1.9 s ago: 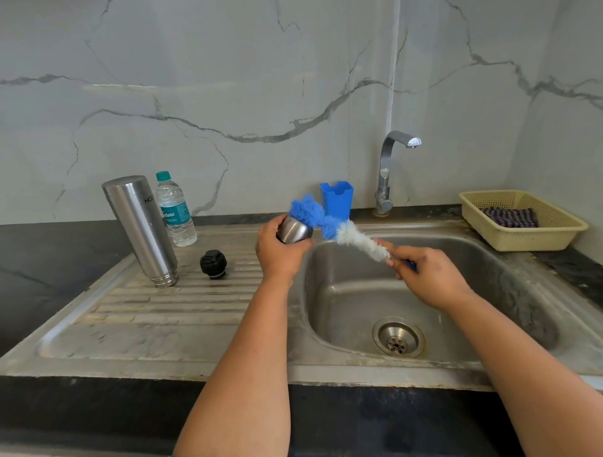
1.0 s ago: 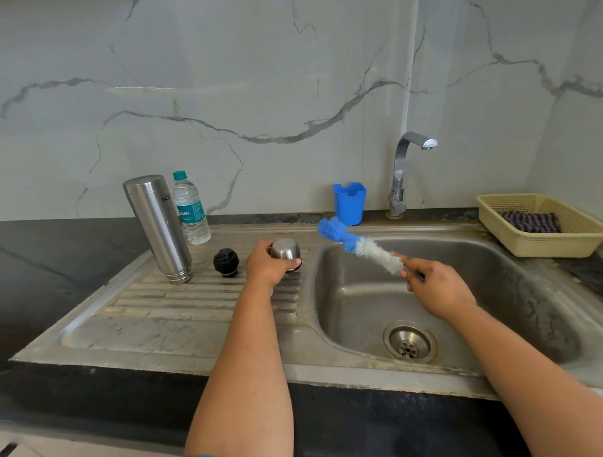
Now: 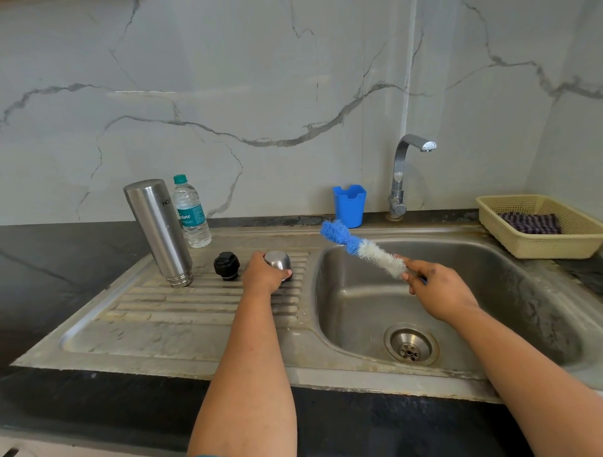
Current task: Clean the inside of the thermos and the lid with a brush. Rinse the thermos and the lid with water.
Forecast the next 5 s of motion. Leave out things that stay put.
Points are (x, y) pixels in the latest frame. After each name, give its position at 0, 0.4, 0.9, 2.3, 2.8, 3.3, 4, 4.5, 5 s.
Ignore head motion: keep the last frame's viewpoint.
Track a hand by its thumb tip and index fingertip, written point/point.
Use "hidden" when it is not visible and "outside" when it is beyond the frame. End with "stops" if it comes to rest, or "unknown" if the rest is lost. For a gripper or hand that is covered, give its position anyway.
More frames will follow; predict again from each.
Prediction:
stainless steel thermos: (160, 232) (160, 232) (160, 232) (160, 232) (160, 232) (160, 232) (160, 232) (146, 233) (282, 239)
blue and white bottle brush: (383, 258) (390, 246) (378, 163) (348, 162) (335, 159) stops
left hand: (292, 272)/(267, 258) (297, 249)/(264, 232) (293, 238)/(274, 225) (305, 238)/(287, 223) (299, 236)/(279, 223) (275, 230)/(253, 220) (119, 227)/(125, 228) (94, 217)/(126, 223) (224, 231)/(250, 232)
right hand: (406, 272)/(401, 255) (413, 262)/(407, 243) (408, 152)/(400, 147) (354, 144)/(353, 133) (358, 161)/(348, 147) (344, 213)/(349, 200) (176, 222)/(179, 218) (164, 227)/(158, 217) (318, 223)/(291, 230)

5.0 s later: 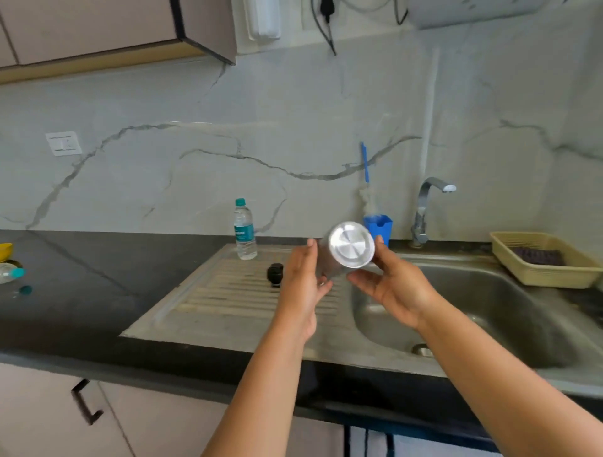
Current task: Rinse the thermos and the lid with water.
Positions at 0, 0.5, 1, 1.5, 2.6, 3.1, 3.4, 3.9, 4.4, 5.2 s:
stainless steel thermos: (343, 251) (463, 269) (440, 276) (423, 283) (427, 271) (437, 269) (439, 262) (432, 264) (437, 266) (435, 259)
left hand: (313, 241)/(325, 243) (467, 269)/(448, 259) (424, 249)/(412, 257) (401, 260)/(390, 265) (405, 263)/(396, 262) (411, 270)/(406, 273) (406, 264)/(405, 270) (403, 258)/(398, 263) (406, 260)/(398, 262) (400, 259)/(395, 258)
right hand: (374, 240)/(352, 244) (478, 263)/(462, 269) (449, 298)/(444, 258) (443, 256)/(433, 242) (482, 290)/(469, 261) (480, 281)/(484, 257) (473, 272)/(487, 242) (457, 272)/(453, 238) (435, 276)/(425, 246) (454, 270)/(439, 236)

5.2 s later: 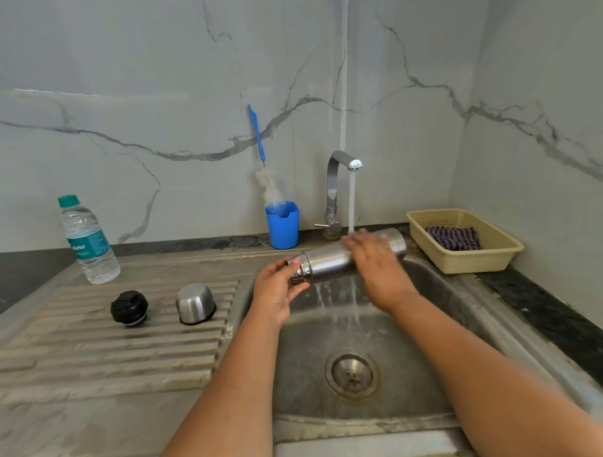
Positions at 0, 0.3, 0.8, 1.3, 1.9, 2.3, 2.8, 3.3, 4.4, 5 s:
stainless steel thermos: (345, 256) (338, 255) (350, 269) (347, 259) (344, 267) (351, 266) (345, 267) (345, 265) (315, 277) (330, 277)
left hand: (302, 263)/(296, 261) (302, 263)/(294, 257) (315, 268)/(307, 259) (308, 265)/(304, 269) (320, 272)/(309, 256) (318, 271)/(317, 279) (324, 274)/(312, 257) (306, 262)/(297, 258) (280, 304)/(293, 314) (296, 306)/(307, 316)
right hand: (367, 269)/(346, 228) (376, 272)/(362, 228) (366, 285)/(365, 245) (353, 276)/(341, 237) (358, 289)/(356, 249) (371, 276)/(363, 239) (365, 285)/(359, 246) (366, 286)/(364, 246) (334, 263)/(338, 232) (347, 256)/(363, 236)

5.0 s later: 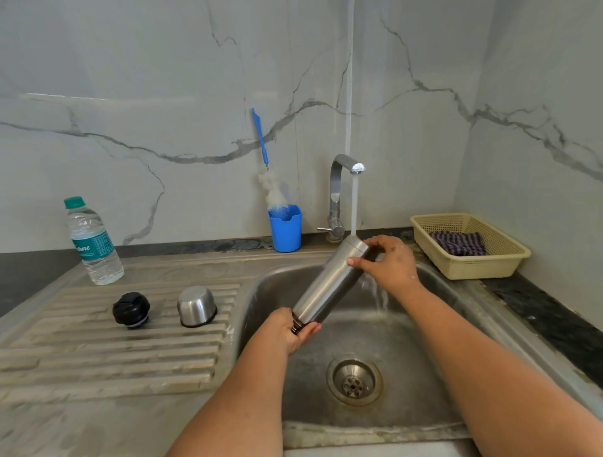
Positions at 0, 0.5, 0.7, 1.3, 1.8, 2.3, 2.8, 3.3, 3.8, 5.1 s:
stainless steel thermos: (332, 281) (356, 290) (377, 314) (368, 275) (374, 312) (376, 289) (371, 305) (345, 301) (345, 326) (359, 310)
left hand: (297, 310)/(308, 320) (326, 264)/(316, 256) (360, 256)/(353, 254) (354, 242)/(350, 250) (359, 261)/(352, 256) (343, 266)/(331, 256) (336, 276)/(328, 273) (351, 273)/(352, 295) (354, 316)/(351, 311) (362, 325)/(336, 294)
right hand: (349, 260)/(365, 240) (372, 327)/(376, 283) (363, 322)/(371, 279) (364, 302)/(375, 261) (356, 315)/(372, 279) (366, 282)/(390, 253) (355, 304)/(380, 279) (350, 281)/(347, 315) (344, 293)/(347, 305) (359, 288)/(375, 299)

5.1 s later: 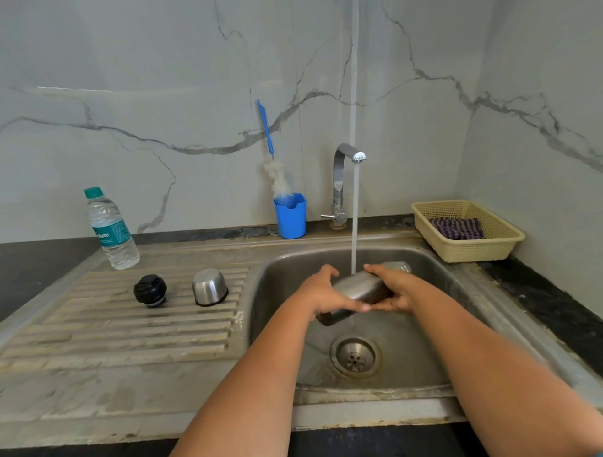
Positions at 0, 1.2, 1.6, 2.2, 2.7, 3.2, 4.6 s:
stainless steel thermos: (360, 290) (278, 278) (276, 279) (315, 271) (333, 272) (179, 247) outside
chrome tap handle: (334, 218) hidden (339, 205) hidden hidden (339, 216) (339, 216)
left hand: (362, 303)/(338, 276) (288, 268)/(262, 245) (283, 267)/(258, 243) (324, 270)/(290, 227) (321, 308)/(310, 263) (186, 301)/(165, 252) (8, 343)/(3, 292)
right hand: (360, 270)/(375, 281) (322, 223)/(322, 221) (322, 234)/(328, 214) (305, 282)/(319, 249) (313, 284)/(336, 254) (133, 266)/(192, 221) outside/(27, 265)

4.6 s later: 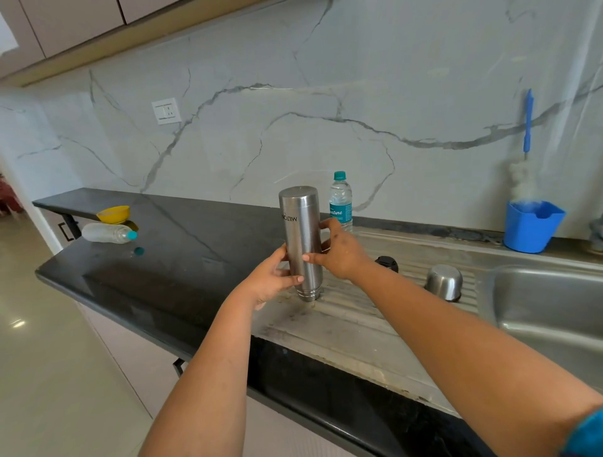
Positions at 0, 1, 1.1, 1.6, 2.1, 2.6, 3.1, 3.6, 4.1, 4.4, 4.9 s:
black thermos stopper: (386, 265) (383, 269) (381, 271) (453, 267) outside outside outside outside outside outside outside
left hand: (303, 283)/(296, 244) (336, 294)/(330, 287) (350, 298)/(346, 291) (410, 296)/(406, 287) outside outside outside outside outside outside outside
right hand: (303, 257)/(319, 228) (385, 275)/(378, 252) (384, 280)/(373, 253) (459, 285)/(451, 256) outside outside outside outside outside outside outside

